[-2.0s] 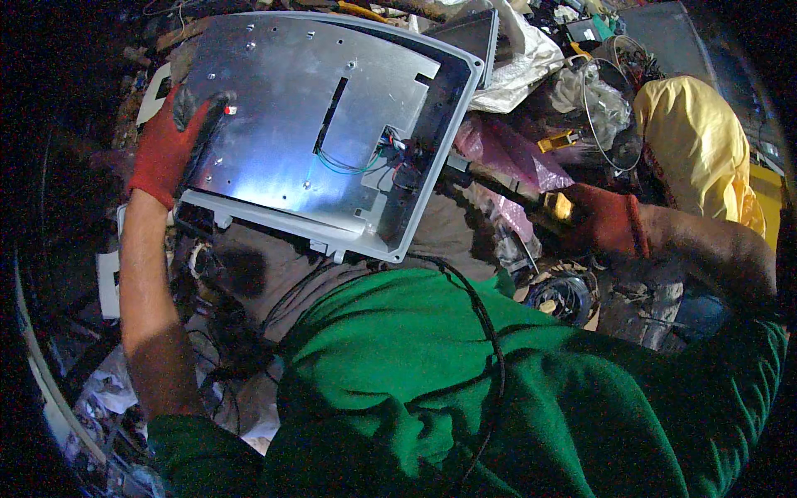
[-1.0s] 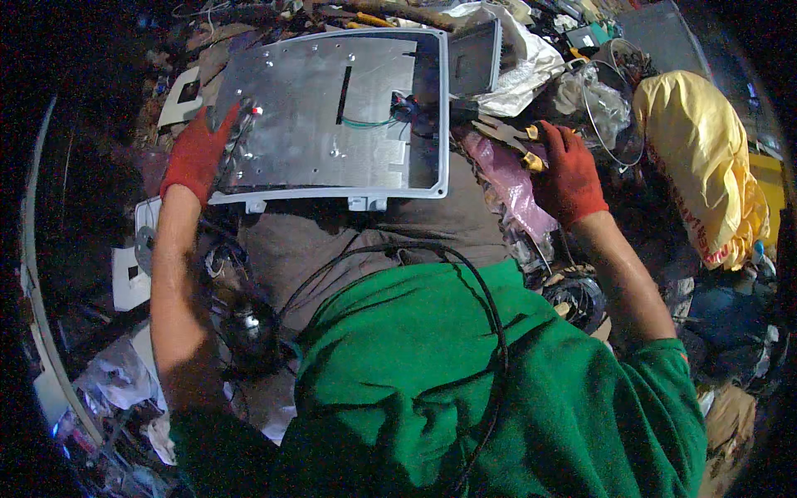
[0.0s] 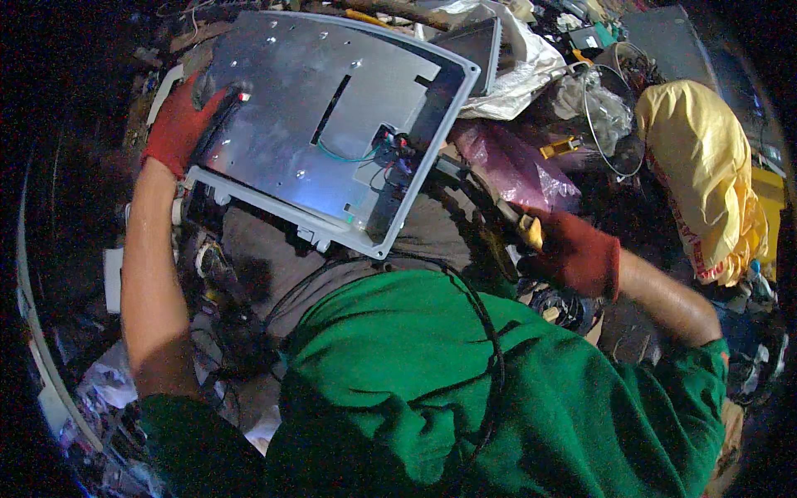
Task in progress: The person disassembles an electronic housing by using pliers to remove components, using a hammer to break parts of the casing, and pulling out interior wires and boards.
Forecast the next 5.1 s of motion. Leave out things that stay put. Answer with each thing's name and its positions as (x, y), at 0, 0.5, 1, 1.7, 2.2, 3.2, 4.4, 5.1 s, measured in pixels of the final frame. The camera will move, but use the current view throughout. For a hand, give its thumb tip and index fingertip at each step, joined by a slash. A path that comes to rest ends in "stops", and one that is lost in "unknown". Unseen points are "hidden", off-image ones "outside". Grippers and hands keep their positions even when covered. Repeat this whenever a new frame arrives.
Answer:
gray electronic housing with metal plate: (326, 127) (337, 132) (336, 129) (335, 130) (335, 102) (330, 118) (317, 121) (332, 101)
pliers with yellow and black handles: (511, 224) (504, 252) (518, 225) (515, 218) (522, 128) (546, 166) (511, 194) (294, 148)
left hand: (224, 91)/(203, 70) (232, 92)/(211, 69) (229, 93)/(202, 74) (230, 93)/(206, 69) (241, 116)/(223, 93) (229, 104)/(203, 97) (220, 121)/(196, 104) (228, 147)/(200, 127)
right hand: (518, 262)/(491, 235) (505, 306)/(506, 234) (547, 277)/(516, 222) (533, 260)/(503, 209) (540, 153)/(527, 109) (579, 178)/(541, 168) (513, 220)/(514, 165) (335, 188)/(325, 128)

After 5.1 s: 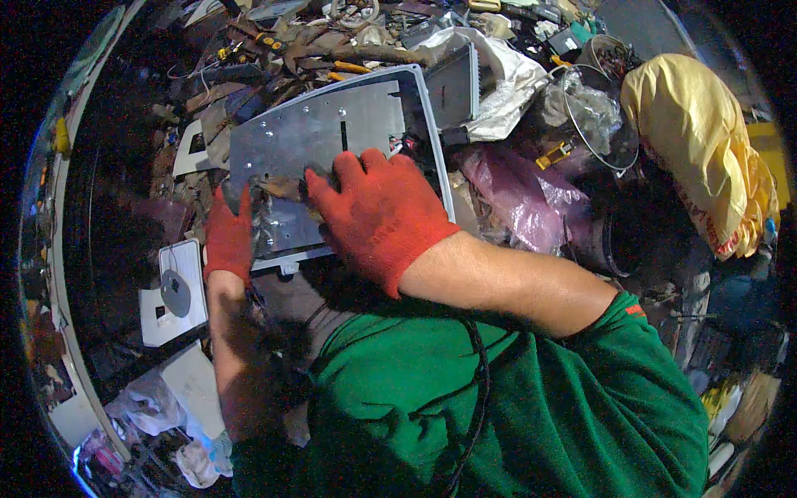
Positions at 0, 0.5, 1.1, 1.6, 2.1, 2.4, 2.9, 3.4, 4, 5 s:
gray electronic housing with metal plate: (334, 149) (336, 175) (332, 174) (335, 177) (339, 178) (342, 177) (344, 187) (335, 178) (349, 188) (346, 186)
pliers with yellow and black handles: (299, 194) (315, 212) stops
left hand: (249, 198)/(223, 182) (250, 205)/(219, 197) (245, 200)/(215, 196) (242, 207)/(218, 197) (246, 205)/(220, 196) (249, 194)/(220, 185) (256, 203)/(222, 197) (255, 193)/(226, 194) (262, 198)/(219, 191) (256, 196)/(223, 186)
right hand: (338, 224)/(322, 176) (471, 116)/(460, 132) (458, 136)/(450, 139) (448, 120)/(450, 137) (444, 147)/(424, 144) (473, 174)/(470, 196) (440, 198)/(426, 191) (441, 142)/(443, 132) (484, 213)/(474, 220) (495, 214)/(487, 220)

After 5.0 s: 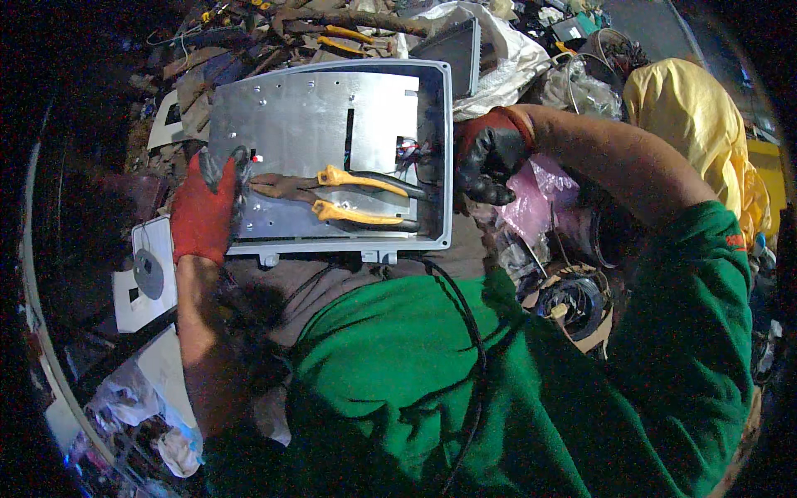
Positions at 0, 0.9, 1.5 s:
right hand: (498, 197)/(488, 203) (471, 158)/(447, 169) (505, 197)/(488, 207)

